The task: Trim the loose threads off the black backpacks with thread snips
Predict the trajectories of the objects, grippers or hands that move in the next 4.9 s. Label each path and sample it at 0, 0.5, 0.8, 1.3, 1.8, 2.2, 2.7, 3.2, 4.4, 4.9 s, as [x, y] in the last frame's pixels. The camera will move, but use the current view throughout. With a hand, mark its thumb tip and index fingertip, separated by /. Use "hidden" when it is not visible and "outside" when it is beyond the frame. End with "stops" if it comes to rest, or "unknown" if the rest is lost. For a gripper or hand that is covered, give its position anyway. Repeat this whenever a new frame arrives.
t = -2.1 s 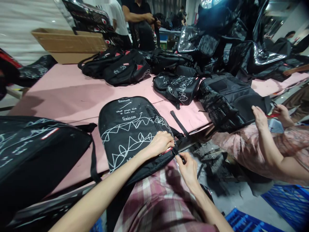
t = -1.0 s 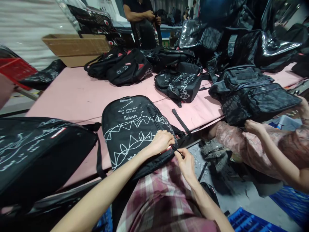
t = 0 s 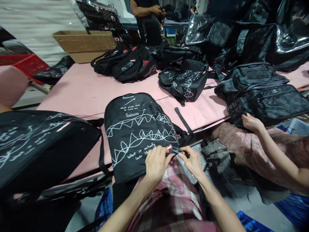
black thread snips: [182, 153] [180, 150] [181, 153] [181, 154] [183, 152] [181, 157] [177, 159] [181, 150] [178, 148] [176, 146]
left hand: [172, 154]/[168, 153] [171, 150]/[172, 150] [170, 151]/[171, 156] [170, 152]/[171, 157] [168, 155]/[168, 161] [165, 152]/[167, 156] [166, 156]/[166, 163] [155, 168]/[155, 170] [155, 168]/[157, 171] [155, 168]/[157, 172]
right hand: [180, 153]/[179, 151] [178, 152]/[178, 149] [179, 153]/[178, 150] [180, 155]/[178, 152] [183, 153]/[182, 150] [179, 159]/[177, 157] [178, 161]/[175, 158] [181, 151]/[179, 149] [178, 150]/[176, 147] [177, 151]/[175, 148]

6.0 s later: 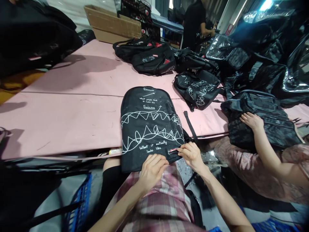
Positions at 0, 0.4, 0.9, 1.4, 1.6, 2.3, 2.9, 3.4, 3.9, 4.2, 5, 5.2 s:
black thread snips: [177, 151] [190, 149] [190, 148] [189, 147] [189, 147] [189, 147] [184, 148] [178, 150] [177, 150] [178, 150] [181, 143] [188, 140]
left hand: [167, 164]/[167, 166] [169, 150]/[167, 155] [168, 151]/[168, 155] [168, 151]/[169, 155] [168, 151]/[169, 155] [169, 151]/[169, 155] [169, 151]/[170, 155] [168, 151]/[169, 155] [167, 151]/[168, 156] [166, 149]/[168, 156] [177, 179]/[178, 183] [176, 186]/[187, 184]
right hand: [179, 153]/[176, 151] [190, 149]/[188, 147] [190, 149]/[188, 148] [189, 148]/[188, 148] [189, 148]/[188, 148] [189, 147]/[188, 148] [183, 148]/[182, 148] [178, 148]/[177, 148] [177, 150]/[177, 149] [178, 149]/[177, 150] [181, 141]/[180, 140] [190, 139]/[186, 138]

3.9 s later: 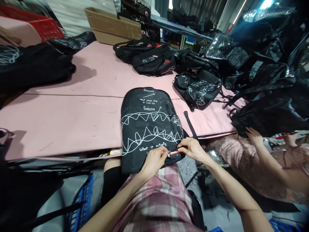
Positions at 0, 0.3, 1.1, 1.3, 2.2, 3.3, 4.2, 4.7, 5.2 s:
black backpack with white scribbles: [152, 129] [152, 129] [152, 131] [152, 131] [147, 157] [150, 153] [151, 156] [150, 157] [149, 154]
black thread snips: [178, 150] [178, 150] [181, 143] [188, 140] [177, 139] [183, 138] [168, 143] [179, 148] [174, 126]
left hand: [167, 151]/[168, 156] [166, 150]/[168, 156] [178, 179]/[178, 184] [176, 186]/[187, 184] [154, 213]/[158, 204] [178, 131]/[175, 135] [158, 143]/[162, 142] [161, 128]/[163, 126] [162, 121]/[161, 124]
right hand: [178, 150]/[177, 149] [178, 149]/[177, 150] [181, 141]/[180, 140] [190, 139]/[186, 138] [175, 141]/[175, 134] [180, 140]/[180, 138] [170, 143]/[166, 138] [175, 153]/[174, 151] [175, 129]/[175, 126]

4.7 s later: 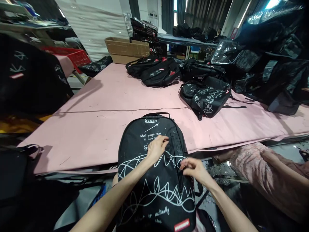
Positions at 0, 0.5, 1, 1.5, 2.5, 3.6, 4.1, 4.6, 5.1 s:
black backpack with white scribbles: [155, 174] [155, 170] [157, 170] [156, 175] hidden [155, 166] [148, 180] [151, 189] [151, 187]
black thread snips: [186, 166] [180, 139] [186, 135] [191, 139] [191, 139] [192, 135] [195, 130] [189, 140] [191, 195]
left hand: [167, 142]/[168, 139] [168, 135]/[167, 137] [172, 139]/[167, 147] [170, 158]/[167, 164] unknown
right hand: [181, 173]/[181, 169] [181, 142]/[181, 139] [186, 136]/[185, 135] [182, 153]/[179, 146] unknown

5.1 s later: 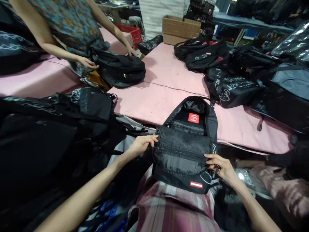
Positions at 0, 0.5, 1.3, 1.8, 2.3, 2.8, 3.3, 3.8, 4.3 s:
black thread snips: [217, 168] [213, 170] hidden hidden [199, 135] hidden hidden hidden hidden
right hand: [210, 164]/[206, 164] [208, 168]/[204, 167] [201, 133]/[197, 133] [200, 133]/[196, 133] [202, 132]/[197, 127] [225, 140]/[221, 138] [215, 147]/[216, 146] [214, 152]/[217, 156] [213, 154]/[217, 159]

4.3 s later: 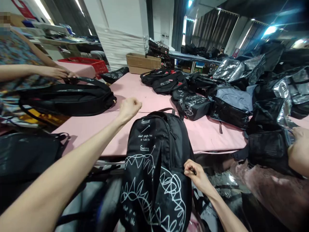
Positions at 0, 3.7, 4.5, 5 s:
black backpack with white scribbles: [157, 173] [163, 164] [165, 173] [160, 178]
black thread snips: hidden hidden [182, 171] [180, 205]
right hand: [183, 170]/[187, 174] [159, 186]/[153, 189] [176, 173]/[178, 171] [175, 197]/[171, 206]

